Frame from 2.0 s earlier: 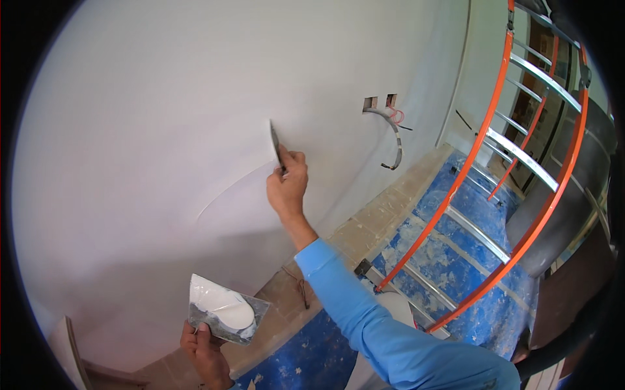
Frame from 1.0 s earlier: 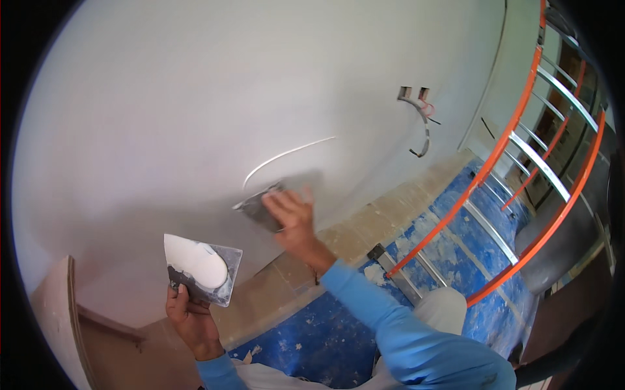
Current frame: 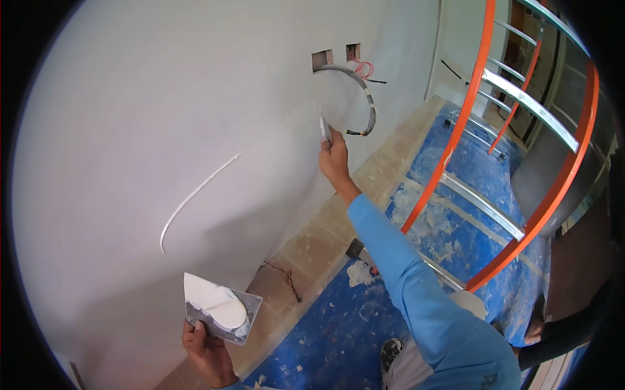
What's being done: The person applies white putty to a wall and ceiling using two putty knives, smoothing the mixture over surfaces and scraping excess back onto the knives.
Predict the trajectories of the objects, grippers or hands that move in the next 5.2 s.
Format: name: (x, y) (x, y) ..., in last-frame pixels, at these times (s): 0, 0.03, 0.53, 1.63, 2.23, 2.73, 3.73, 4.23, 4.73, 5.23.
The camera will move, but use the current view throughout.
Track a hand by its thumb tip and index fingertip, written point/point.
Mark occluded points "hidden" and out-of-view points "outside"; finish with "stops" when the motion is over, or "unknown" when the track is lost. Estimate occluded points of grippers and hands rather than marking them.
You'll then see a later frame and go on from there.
wide steel putty knife with putty along its edge: (325, 130) (326, 125) (311, 117) (168, 260) (193, 285) (209, 315) (189, 290) (176, 322) (181, 340) (41, 255)
wide steel putty knife with a large blob of putty: (220, 309) (220, 310) (207, 317) (160, 351) (181, 338) (197, 338) (129, 356) (137, 347) (171, 355) (179, 353)
left hand: (196, 324)/(196, 307) (197, 325)/(197, 307) (186, 332)/(185, 317) (147, 369)/(145, 355) (169, 355)/(168, 344) (180, 349)/(175, 332) (130, 377)/(123, 365) (138, 374)/(127, 359) (185, 378)/(172, 363) (172, 368)/(172, 356)
right hand: (321, 143)/(322, 126) (323, 138)/(324, 122) (310, 130)/(311, 130) (185, 279)/(168, 247) (211, 287)/(189, 276) (238, 318)/(196, 316) (180, 289)/(184, 288) (178, 314)/(171, 312) (183, 338)/(171, 327) (54, 275)/(53, 267)

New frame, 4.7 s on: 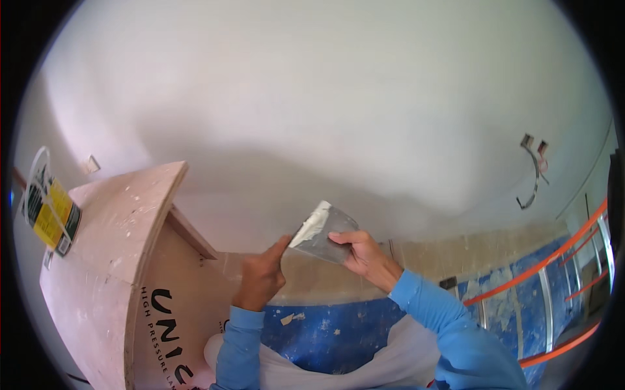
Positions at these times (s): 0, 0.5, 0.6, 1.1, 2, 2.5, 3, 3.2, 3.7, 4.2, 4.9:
wide steel putty knife with putty along its edge: (325, 233) (319, 73) (299, 69) (296, 108) (322, 111) (132, 269) outside (130, 382) outside outside outside
wide steel putty knife with a large blob of putty: (293, 237) (297, 242) (302, 242) (278, 256) (258, 203) hidden hidden hidden (66, 264) (61, 258) hidden
plywood table: (107, 268) (107, 268) (107, 268) (107, 268) (107, 268) (107, 268) (107, 268) (107, 268) (110, 284) (100, 282) (128, 256)
left hand: (279, 262)/(288, 243) (274, 247)/(283, 239) (275, 248)/(285, 239) (253, 256)/(261, 250) (183, 227)/(204, 208) unknown
right hand: (333, 233)/(323, 219) (323, 96)/(318, 91) (306, 89)/(294, 79) (322, 106)/(304, 100) (377, 165)/(248, 83) (123, 270)/(145, 258) outside (124, 385)/(137, 381) outside outside unknown

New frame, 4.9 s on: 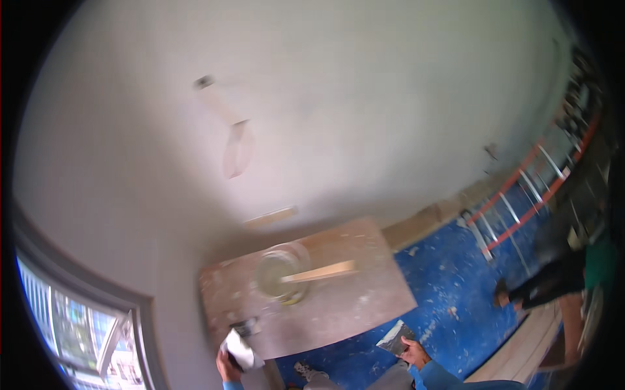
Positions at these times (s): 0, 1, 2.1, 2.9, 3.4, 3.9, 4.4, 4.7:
wide steel putty knife with putty along its edge: (396, 338) (475, 283) (439, 204) (433, 214) (443, 194) (454, 153) (442, 163) (460, 149)
wide steel putty knife with a large blob of putty: (240, 351) (449, 267) (414, 204) (418, 218) (405, 220) (406, 219) stops
left hand: (229, 351)/(232, 343) (439, 267)/(438, 264) (411, 209)/(407, 204) (413, 224)/(419, 217) (401, 223)/(402, 220) (401, 223)/(401, 220) (406, 224)/(405, 221) (406, 223)/(406, 220)
right hand: (404, 338)/(400, 337) (475, 282)/(473, 280) (442, 206)/(438, 205) (435, 215)/(430, 212) (447, 192)/(445, 190) (456, 160)/(457, 152) (446, 167)/(446, 159) (458, 154)/(458, 150)

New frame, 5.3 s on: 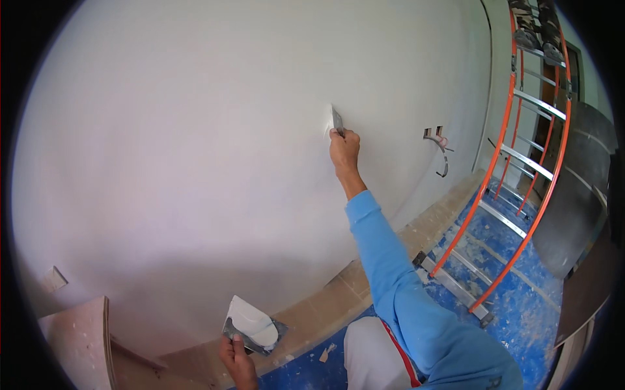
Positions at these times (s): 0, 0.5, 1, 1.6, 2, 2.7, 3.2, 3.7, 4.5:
wide steel putty knife with putty along its edge: (336, 121) (283, 128) (199, 161) (229, 238) (340, 174) (361, 165) (343, 149) (267, 163) (218, 244)
wide steel putty knife with a large blob of putty: (253, 326) (239, 332) (219, 335) (225, 325) (243, 314) (267, 312) (252, 323) (239, 328) (215, 324)
left hand: (236, 335)/(238, 326) (220, 342)/(224, 332) (201, 345)/(205, 336) (207, 335)/(208, 323) (224, 323)/(227, 313) (245, 321)/(247, 311) (231, 330)/(233, 319) (217, 335)/(220, 323) (202, 335)/(203, 326)
right hand: (332, 130)/(331, 135) (277, 141)/(280, 131) (203, 189)/(210, 162) (247, 244)/(234, 231) (349, 191)/(343, 166) (357, 175)/(358, 162) (342, 159)/(340, 144) (268, 185)/(269, 161) (227, 257)/(214, 235)

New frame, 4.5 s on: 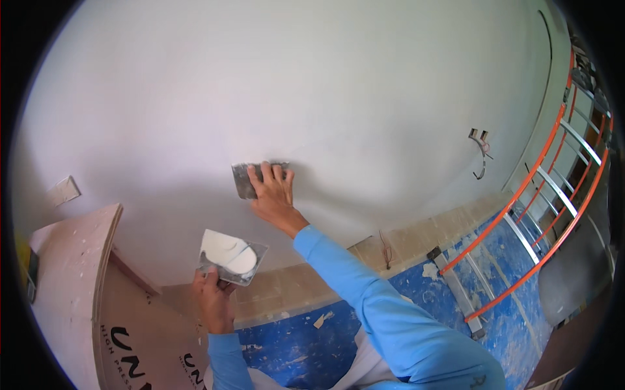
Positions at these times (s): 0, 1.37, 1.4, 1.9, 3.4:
wide steel putty knife with putty along its edge: (256, 179) (296, 251) (300, 253) (323, 222) (420, 135)
wide steel putty knife with a large blob of putty: (230, 257) (273, 256) (281, 252) (263, 264) (282, 268)
left hand: (214, 266)/(218, 257) (267, 265)/(267, 248) (269, 268)/(272, 251) (256, 273)/(257, 263) (266, 272)/(268, 266)
right hand: (261, 195)/(255, 169) (310, 245)/(300, 241) (308, 248)/(298, 242) (332, 222)/(329, 210) (416, 142)/(415, 135)

